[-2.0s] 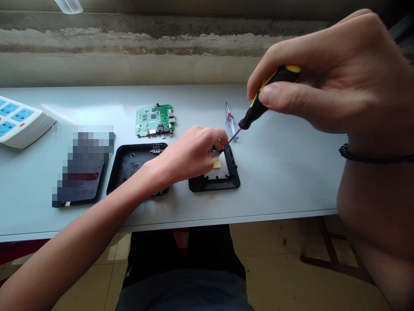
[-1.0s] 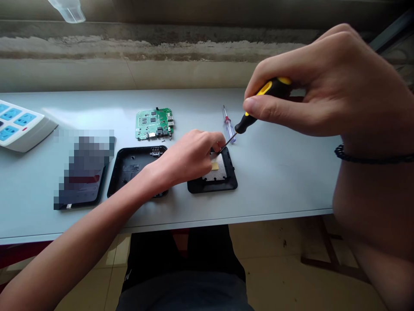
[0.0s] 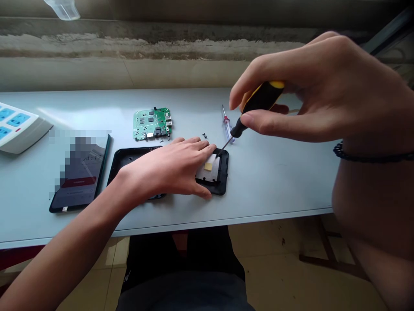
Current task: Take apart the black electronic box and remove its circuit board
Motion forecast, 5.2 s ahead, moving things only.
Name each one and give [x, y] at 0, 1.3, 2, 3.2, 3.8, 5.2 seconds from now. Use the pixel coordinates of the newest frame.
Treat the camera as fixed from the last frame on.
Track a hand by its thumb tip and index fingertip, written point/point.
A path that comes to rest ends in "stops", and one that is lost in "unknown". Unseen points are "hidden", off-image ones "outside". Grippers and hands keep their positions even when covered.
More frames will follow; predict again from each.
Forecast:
black and yellow screwdriver: [249, 113] [242, 111] [242, 107] [244, 108] [240, 110] [245, 109]
left hand: [208, 193]/[212, 157] [223, 190]/[208, 152] stops
right hand: [235, 114]/[237, 115] [220, 108]/[263, 103] [238, 106]/[241, 102] [220, 100]/[235, 97] [233, 116]/[227, 104] [225, 121]/[237, 87]

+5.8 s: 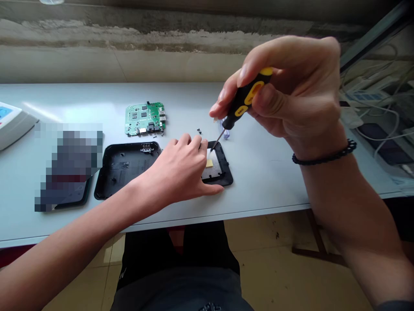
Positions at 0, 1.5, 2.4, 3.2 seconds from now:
right hand: [247, 112]/[238, 91] [244, 103]/[226, 93] [222, 84]/[234, 98] [224, 98]/[227, 101]

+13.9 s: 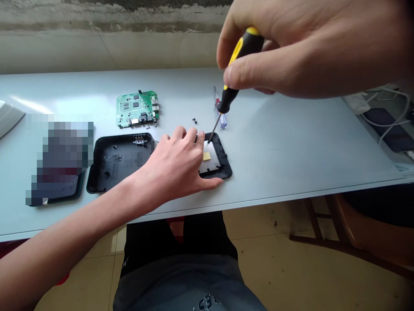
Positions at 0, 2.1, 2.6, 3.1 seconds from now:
right hand: [225, 73]/[232, 68] [211, 78]/[250, 82] [222, 92]/[234, 68] [216, 89]/[223, 71]

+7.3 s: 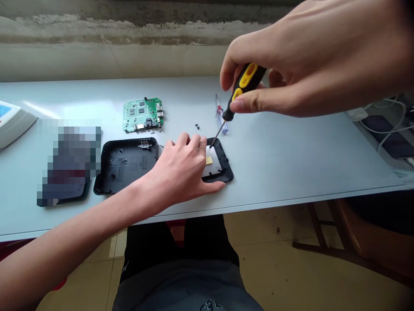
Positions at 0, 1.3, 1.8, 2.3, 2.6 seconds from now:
black and yellow screwdriver: hidden [231, 103] [231, 102] [237, 82] [240, 73]
left hand: [219, 181]/[200, 145] [219, 180]/[200, 145] [219, 181]/[200, 144] [220, 181]/[204, 141] [214, 157]/[200, 121]

